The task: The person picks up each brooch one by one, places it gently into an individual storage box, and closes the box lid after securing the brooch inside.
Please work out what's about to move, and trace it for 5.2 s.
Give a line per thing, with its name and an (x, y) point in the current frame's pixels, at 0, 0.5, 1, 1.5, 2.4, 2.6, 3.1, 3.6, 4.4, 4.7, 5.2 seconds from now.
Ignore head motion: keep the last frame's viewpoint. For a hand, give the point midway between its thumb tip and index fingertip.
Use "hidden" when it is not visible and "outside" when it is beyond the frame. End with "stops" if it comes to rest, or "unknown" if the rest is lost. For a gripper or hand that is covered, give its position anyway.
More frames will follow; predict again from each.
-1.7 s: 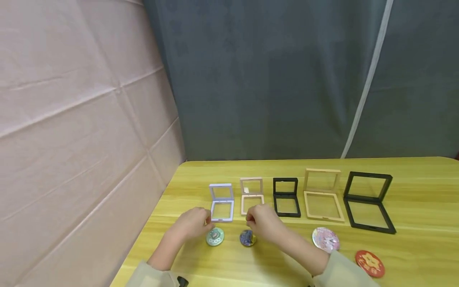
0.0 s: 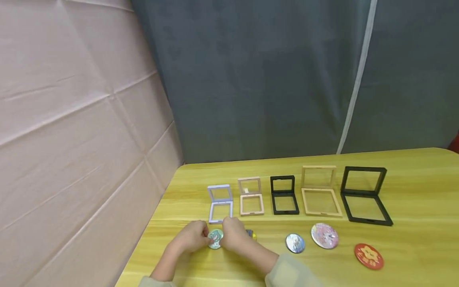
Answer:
round mint-green brooch: (215, 238) (216, 238) (215, 236) (215, 231) (217, 218) (217, 216) (217, 213) stops
left hand: (209, 244) (209, 243) (209, 239) (209, 231) (211, 219) (211, 217) stops
right hand: (222, 243) (222, 243) (223, 243) (222, 237) (223, 223) (223, 221) (223, 217) stops

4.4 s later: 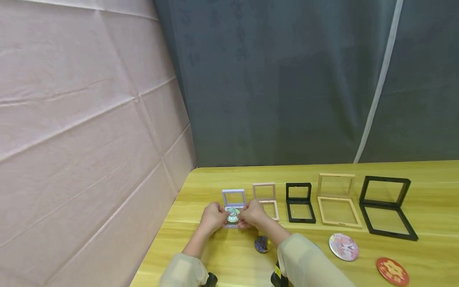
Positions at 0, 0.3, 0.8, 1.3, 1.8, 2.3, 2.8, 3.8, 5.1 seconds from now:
left hand: (227, 216) (227, 217) (227, 218) (227, 218) (228, 217) (228, 217) (227, 216) (227, 193) (226, 213)
right hand: (238, 218) (239, 218) (239, 219) (239, 219) (239, 219) (239, 220) (242, 220) (241, 229) (241, 228)

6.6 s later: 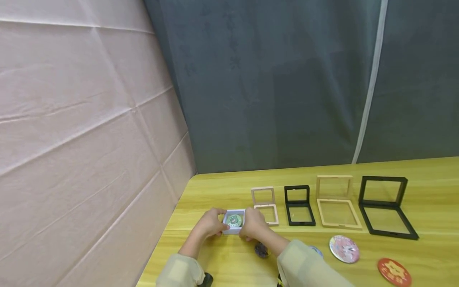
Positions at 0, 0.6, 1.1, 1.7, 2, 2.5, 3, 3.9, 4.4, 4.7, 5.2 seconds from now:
round blue and yellow brooch: (263, 249) (263, 249) (263, 249) (263, 249) (263, 249) (263, 249) (264, 249) (265, 240) (264, 231) (264, 228) (264, 223)
left hand: (227, 222) (227, 223) (228, 224) (226, 222) (231, 224) (256, 249) (260, 254) (258, 243) (259, 233) (259, 230) (258, 225)
right hand: (243, 233) (244, 234) (245, 232) (248, 236) (258, 240) (273, 248) (271, 253) (272, 245) (270, 237) (271, 233) (270, 227)

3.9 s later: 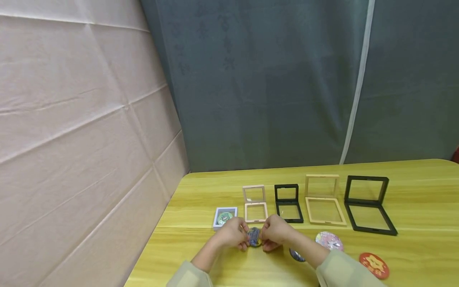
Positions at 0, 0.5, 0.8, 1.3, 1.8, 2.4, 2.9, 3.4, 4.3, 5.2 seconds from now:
round blue and yellow brooch: (255, 237) (254, 228) (255, 225) (254, 220) (254, 216) (254, 214) (255, 212) stops
left hand: (248, 239) (249, 229) (249, 226) (249, 222) (248, 218) stops
right hand: (261, 241) (260, 233) (260, 229) (260, 224) (260, 220) (260, 217) (260, 214) stops

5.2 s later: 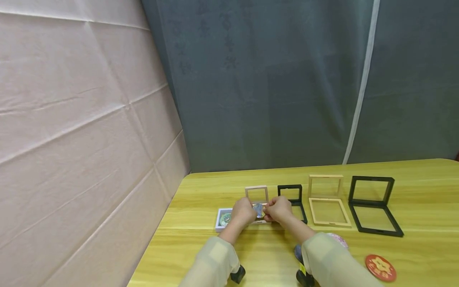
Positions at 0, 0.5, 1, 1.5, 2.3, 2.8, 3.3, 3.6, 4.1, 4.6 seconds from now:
left hand: (251, 216) (252, 216) (253, 217) (254, 216) (249, 203) (248, 190) (252, 193) (253, 194) (253, 195) (252, 203)
right hand: (265, 212) (265, 213) (265, 212) (266, 213) (270, 219) (268, 228) stops

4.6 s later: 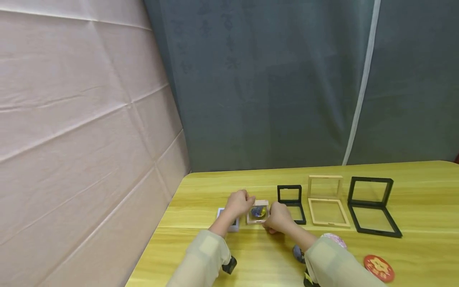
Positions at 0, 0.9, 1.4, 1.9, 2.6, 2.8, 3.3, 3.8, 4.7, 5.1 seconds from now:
left hand: (252, 203) (254, 213) (255, 215) (255, 216) (254, 215) (254, 215) (253, 215) (254, 217) (261, 220) (280, 241)
right hand: (267, 227) (266, 226) (265, 225) (266, 225) (265, 225) (265, 225) (265, 225) (266, 224) (276, 224) (290, 226)

